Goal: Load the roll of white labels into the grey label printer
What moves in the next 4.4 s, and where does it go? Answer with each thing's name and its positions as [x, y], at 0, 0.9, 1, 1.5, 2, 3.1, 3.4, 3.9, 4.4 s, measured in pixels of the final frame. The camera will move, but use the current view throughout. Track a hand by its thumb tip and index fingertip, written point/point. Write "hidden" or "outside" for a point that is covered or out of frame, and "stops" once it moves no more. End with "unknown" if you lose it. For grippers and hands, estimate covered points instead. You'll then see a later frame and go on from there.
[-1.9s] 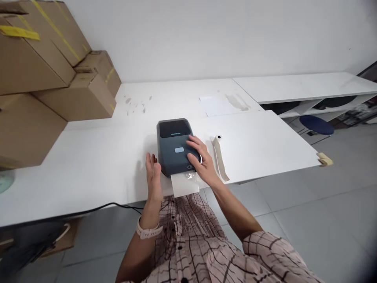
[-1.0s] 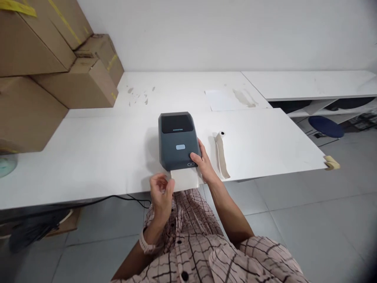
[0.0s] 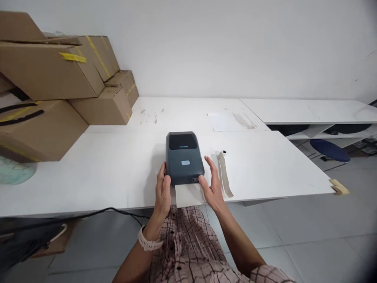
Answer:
grey label printer with hinged lid: [184, 157] [184, 156] [184, 155] [184, 143] [184, 141] [184, 140] stops
large wide roll of white labels: [189, 195] [189, 195] [189, 195] [189, 195] [189, 195] [208, 143] stops
small narrow roll of white paper: [223, 154] [223, 154] [223, 154] [223, 154] [223, 154] [223, 154] [223, 154] [193, 144] [180, 155]
left hand: [167, 172]/[164, 160] [161, 175]/[163, 161] [160, 174]/[162, 159] [170, 152]/[166, 142] [169, 156]/[170, 146] [169, 156]/[168, 145] [169, 157]/[168, 145] [170, 156]/[167, 145] [173, 154]/[165, 145]
right hand: [198, 173]/[204, 155] [205, 174]/[204, 159] [207, 173]/[205, 157] [195, 113]/[201, 99] [179, 125]/[176, 110] [208, 148]/[205, 128] [226, 154]/[221, 140] [194, 151]/[185, 143] [183, 169]/[176, 161]

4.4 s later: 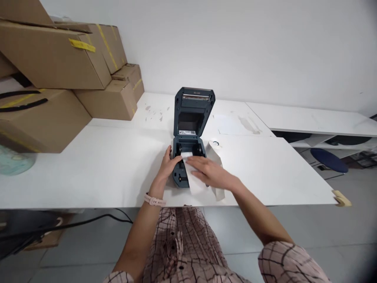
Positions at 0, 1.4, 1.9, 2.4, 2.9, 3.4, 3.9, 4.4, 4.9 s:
grey label printer with hinged lid: [191, 139] [192, 137] [195, 145] [192, 159] [192, 159] [192, 161] [196, 159] [195, 158] [194, 147]
small narrow roll of white paper: [187, 157] [189, 159] [189, 159] [189, 159] [189, 159] [192, 191] [190, 174] [189, 159] [189, 159]
left hand: [180, 155]/[171, 145] [187, 173]/[170, 157] [176, 176]/[165, 164] [188, 168]/[174, 156] [186, 179]/[174, 172] [199, 190]/[190, 199] [195, 190]/[187, 201] [173, 177]/[176, 164] [177, 153]/[174, 146]
right hand: [191, 172]/[183, 163] [215, 187]/[203, 167] [228, 100]/[209, 94] [205, 167]/[209, 156] [205, 169]/[208, 158] [206, 169]/[208, 158] [193, 180]/[188, 167] [211, 179]/[217, 161] [221, 135]/[218, 123]

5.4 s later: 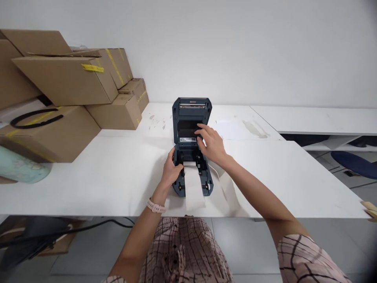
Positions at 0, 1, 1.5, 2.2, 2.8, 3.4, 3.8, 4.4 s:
large wide roll of white labels: [217, 167] [217, 167] [217, 167] [217, 167] [202, 163] [188, 160] [189, 160] [196, 206]
small narrow roll of white paper: [190, 166] [244, 168] [236, 172] [226, 167] stops
left hand: [182, 165]/[175, 147] [179, 166]/[173, 148] [180, 166]/[173, 149] [179, 166]/[173, 148] [179, 166]/[173, 148] [179, 166]/[172, 148] [180, 165]/[175, 148] [187, 187]/[172, 171]
right hand: [198, 137]/[193, 134] [242, 174]/[238, 167] [234, 181]/[228, 175] [231, 160]/[225, 151] unknown

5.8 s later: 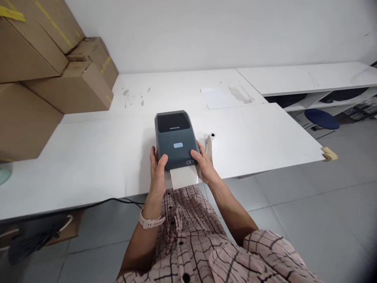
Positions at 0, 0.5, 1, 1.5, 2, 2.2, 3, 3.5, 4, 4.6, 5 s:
grey label printer with hinged lid: [176, 140] [176, 140] [176, 141] [176, 140] [175, 137] [175, 137] [176, 139] [173, 124] [173, 120] [175, 120] [176, 122]
large wide roll of white labels: [184, 177] [184, 177] [184, 177] [186, 177] [182, 176] [182, 176] [182, 176] [182, 176] [182, 176] [173, 135] [194, 110]
left hand: [165, 153]/[153, 145] [168, 153]/[156, 144] [166, 169]/[159, 169] [181, 172]/[177, 186] [172, 164]/[155, 147] [177, 165]/[155, 148] [174, 164]/[154, 147] [164, 138]/[154, 122] [163, 141]/[158, 133] stops
right hand: [191, 150]/[194, 139] [192, 150]/[194, 138] [191, 150]/[195, 139] [191, 151]/[196, 137] [176, 160]/[170, 141] [177, 156]/[171, 143] [193, 158]/[198, 136] [178, 83]/[187, 51] [171, 62]/[177, 39] [172, 144]/[155, 123] [197, 123]/[183, 88]

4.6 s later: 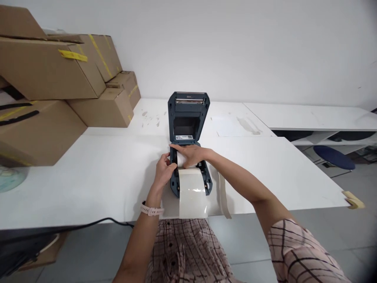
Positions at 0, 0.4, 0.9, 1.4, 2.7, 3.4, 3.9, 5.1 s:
grey label printer with hinged lid: [190, 144] [190, 146] [189, 146] [189, 145] [189, 144] [189, 144] hidden [190, 166]
large wide roll of white labels: [187, 159] [214, 141] [210, 147] stops
small narrow roll of white paper: [223, 185] [223, 185] [223, 185] [220, 170] [185, 164] stops
right hand: [184, 168]/[170, 145] [214, 152]/[203, 119] [209, 152]/[204, 132] [222, 172]/[215, 164] [188, 210]/[183, 186] [197, 201]/[182, 188] [223, 108]/[215, 93] [201, 176]/[210, 159]

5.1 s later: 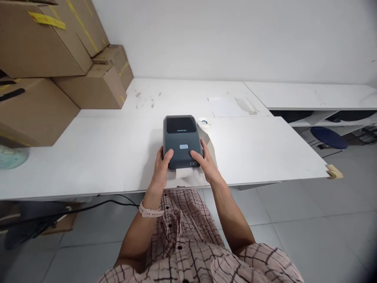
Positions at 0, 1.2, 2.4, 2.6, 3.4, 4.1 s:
grey label printer with hinged lid: [182, 142] [182, 146] [182, 125] [183, 124] [181, 124] [180, 126]
small narrow roll of white paper: [184, 172] [184, 172] [184, 172] [179, 138] [220, 136] [213, 138]
right hand: [192, 150]/[202, 136] [179, 157]/[178, 148] [186, 97]/[182, 83] [178, 133]/[175, 136] [221, 140]/[219, 129] [202, 131]/[199, 120]

